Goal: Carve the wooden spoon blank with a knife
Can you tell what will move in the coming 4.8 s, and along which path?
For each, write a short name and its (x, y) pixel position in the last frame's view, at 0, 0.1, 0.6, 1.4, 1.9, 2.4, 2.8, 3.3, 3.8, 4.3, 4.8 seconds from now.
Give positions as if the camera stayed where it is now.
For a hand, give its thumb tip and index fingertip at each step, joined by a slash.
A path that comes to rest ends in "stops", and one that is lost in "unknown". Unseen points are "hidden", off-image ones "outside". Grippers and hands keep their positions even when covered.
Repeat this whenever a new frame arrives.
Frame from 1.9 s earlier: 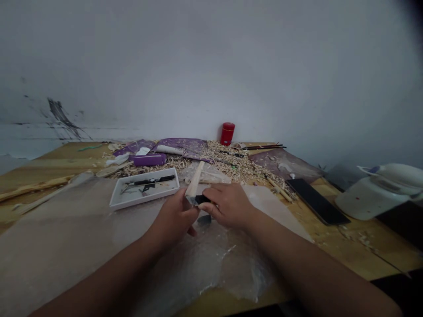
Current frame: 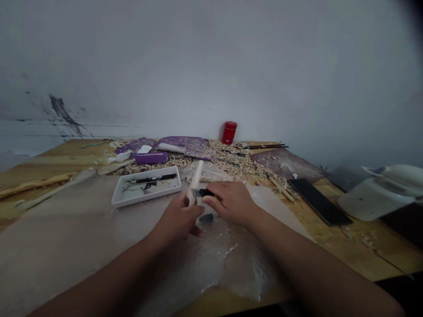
pale wooden spoon blank: (194, 185) (195, 184) (195, 186) (196, 192) (194, 184) (208, 202) (195, 186) (199, 197) (199, 191) (193, 187) (213, 207)
black and yellow utility knife: (208, 193) (210, 189) (206, 197) (232, 165) (204, 199) (245, 157) (208, 191) (219, 177) (248, 154) (204, 198) (238, 164)
left hand: (206, 210)/(202, 205) (206, 209)/(202, 206) (206, 214)/(201, 206) (205, 216)/(203, 212) (203, 216)/(202, 211) (207, 231)/(205, 224) (208, 205)/(204, 204) (206, 218)/(204, 215) (206, 219)/(202, 217) (205, 206)/(204, 196) (210, 227)/(210, 220)
right hand: (204, 198)/(210, 196) (204, 197)/(210, 195) (203, 200)/(208, 196) (233, 163)/(234, 167) (200, 204)/(207, 200) (236, 160)/(239, 165) (203, 197)/(209, 195) (212, 184)/(218, 183) (239, 159)/(239, 164) (202, 202)/(206, 198) (228, 169)/(234, 173)

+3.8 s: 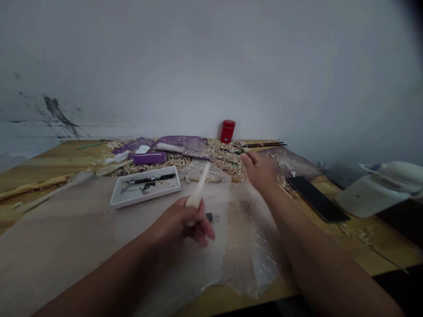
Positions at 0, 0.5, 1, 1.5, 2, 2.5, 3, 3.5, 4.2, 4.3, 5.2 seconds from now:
pale wooden spoon blank: (198, 191) (192, 187) (212, 207) (193, 188) (192, 190) (191, 188) (198, 194) (193, 189) (191, 187) (193, 189) (199, 196)
black and yellow utility knife: (247, 153) (203, 198) (236, 163) (205, 199) (229, 170) (206, 197) (220, 177) (205, 198) (204, 198) (204, 201) (231, 165)
left hand: (205, 219)/(202, 217) (205, 207)/(203, 196) (209, 227)/(209, 220) (204, 213)/(203, 212) (208, 216)/(202, 215) (203, 219)/(201, 212) (212, 218)/(205, 206) (203, 218)/(205, 200) (204, 213)/(203, 198) (204, 212)/(203, 197) (210, 218)/(204, 211)
right hand: (238, 158)/(238, 163) (201, 202)/(205, 198) (227, 169)/(232, 173) (201, 206)/(208, 205) (223, 174)/(225, 175) (202, 207)/(207, 198) (219, 179)/(222, 179) (202, 204)/(207, 198) (200, 205)/(207, 202) (200, 207)/(207, 202) (229, 166)/(232, 168)

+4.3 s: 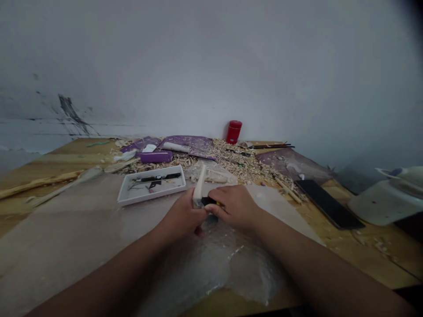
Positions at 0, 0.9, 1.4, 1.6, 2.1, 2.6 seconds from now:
pale wooden spoon blank: (199, 188) (205, 196) (204, 194) (204, 194) (210, 196) (208, 191)
black and yellow utility knife: (210, 201) (238, 165) (219, 185) (220, 181) (239, 166) (243, 178)
left hand: (210, 212)/(209, 196) (217, 218)/(210, 211) (211, 210)/(207, 208) (212, 213)/(209, 211) (215, 212)/(212, 211) (210, 201)/(208, 200)
right hand: (207, 207)/(212, 202) (236, 166)/(238, 168) (214, 190)/(218, 186) (220, 181)/(226, 179) (231, 171)/(230, 167) (229, 175)/(230, 175)

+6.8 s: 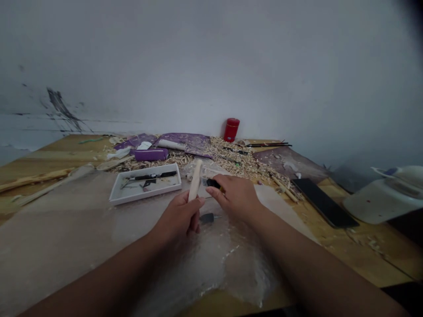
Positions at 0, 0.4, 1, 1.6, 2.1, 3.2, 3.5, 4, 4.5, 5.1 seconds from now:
pale wooden spoon blank: (195, 183) (196, 182) (196, 181) (198, 183) (198, 183) (183, 185) (182, 176) (199, 179) (204, 186) (203, 184)
black and yellow utility knife: (215, 184) (212, 189) (213, 185) (215, 184) (212, 187) (216, 186) (211, 201) (211, 196) (219, 185) (212, 198)
left hand: (204, 199)/(199, 206) (206, 196)/(205, 203) (204, 195)/(205, 200) (202, 198)/(202, 203) (201, 201)/(200, 207) (204, 194)/(204, 192) (197, 188)/(199, 186) (200, 192)/(202, 197) (205, 197)/(206, 212) (205, 197)/(206, 211)
right hand: (207, 189)/(215, 187) (204, 197)/(213, 191) (205, 190)/(214, 185) (208, 188)/(216, 184) (213, 184)/(222, 181) (205, 189)/(214, 195) (199, 210)/(207, 204) (204, 206)/(206, 198) (209, 196)/(217, 192) (206, 204)/(213, 201)

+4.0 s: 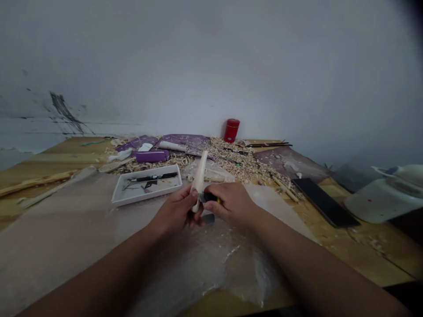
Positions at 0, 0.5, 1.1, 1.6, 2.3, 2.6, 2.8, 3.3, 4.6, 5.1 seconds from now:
pale wooden spoon blank: (199, 180) (204, 187) (204, 185) (216, 202) (203, 186) (209, 194) (209, 192) (215, 203) (211, 232) (197, 198)
black and yellow utility knife: (211, 197) (219, 186) (212, 198) (241, 161) (214, 200) (230, 174) (230, 172) (263, 149) (249, 157) (227, 174)
left hand: (200, 193)/(203, 198) (205, 198)/(206, 212) (206, 198)/(206, 212) (215, 210)/(213, 229) (207, 200)/(206, 211) (210, 203)/(208, 220) (210, 201)/(207, 220) (216, 214)/(214, 229) (216, 252)/(218, 231) (193, 235)/(209, 197)
right hand: (205, 207)/(207, 199) (210, 197)/(218, 192) (206, 205)/(214, 201) (232, 166)/(238, 171) (208, 207)/(216, 200) (222, 175)/(232, 179) (224, 173)/(233, 176) (261, 148)/(252, 160) (243, 156)/(240, 167) (221, 175)/(227, 181)

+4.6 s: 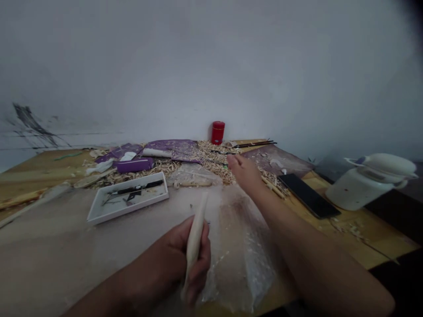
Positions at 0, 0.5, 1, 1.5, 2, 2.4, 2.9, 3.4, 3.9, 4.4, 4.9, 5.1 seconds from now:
pale wooden spoon blank: (194, 242) (179, 207) (185, 206) (183, 202) (182, 202) (188, 206) (188, 206) (190, 207) (190, 208) (191, 207) (186, 206) (188, 205)
black and yellow utility knife: (233, 158) (213, 178) (206, 186) (206, 182) (231, 159) (219, 189) (219, 184) (218, 180) (224, 175) (216, 179) (207, 187) (207, 185)
left hand: (200, 264)/(201, 240) (175, 248)/(192, 205) (197, 220)/(191, 221) (194, 215)/(190, 214) (193, 216)/(186, 216) (198, 222)/(192, 221) (191, 220)/(189, 220) (193, 226)/(191, 223) (197, 227)/(192, 224) (196, 222)/(194, 221) (196, 217)/(190, 220) (195, 218)/(190, 222)
right hand: (226, 158)/(226, 170) (206, 180)/(213, 185) (197, 190)/(209, 189) (198, 186)/(211, 187) (222, 164)/(229, 169) (202, 190)/(200, 183) (204, 187)/(205, 184) (208, 185)/(210, 187) (212, 176)/(212, 177) (208, 180)/(210, 181) (207, 190)/(209, 187) (213, 183)/(212, 183)

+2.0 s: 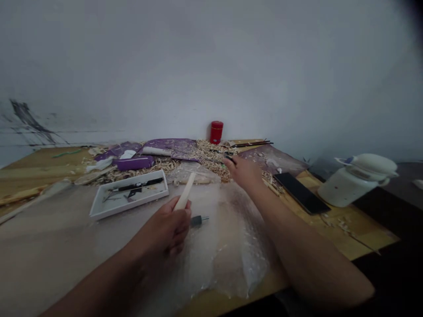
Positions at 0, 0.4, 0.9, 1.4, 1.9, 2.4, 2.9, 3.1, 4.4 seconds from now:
pale wooden spoon blank: (184, 197) (188, 201) (189, 201) (191, 203) (190, 204) (192, 203) (187, 201) (188, 201) (195, 210)
black and yellow utility knife: (229, 158) (218, 186) (218, 181) (217, 177) (223, 173) (215, 177) (206, 185) (207, 183) (230, 162)
left hand: (194, 211)/(187, 211) (199, 216)/(192, 215) (191, 215)/(190, 215) (193, 221)/(191, 218) (197, 221)/(193, 218) (196, 217)/(194, 216) (196, 212)/(190, 215) (195, 213)/(190, 216) (203, 220)/(197, 228)
right hand: (221, 163)/(228, 168) (202, 187)/(200, 181) (203, 184)/(205, 181) (207, 182)/(209, 184) (212, 174)/(211, 175) (208, 178)/(210, 179) (207, 187)/(209, 185) (213, 181)/(211, 181) (228, 166)/(228, 167)

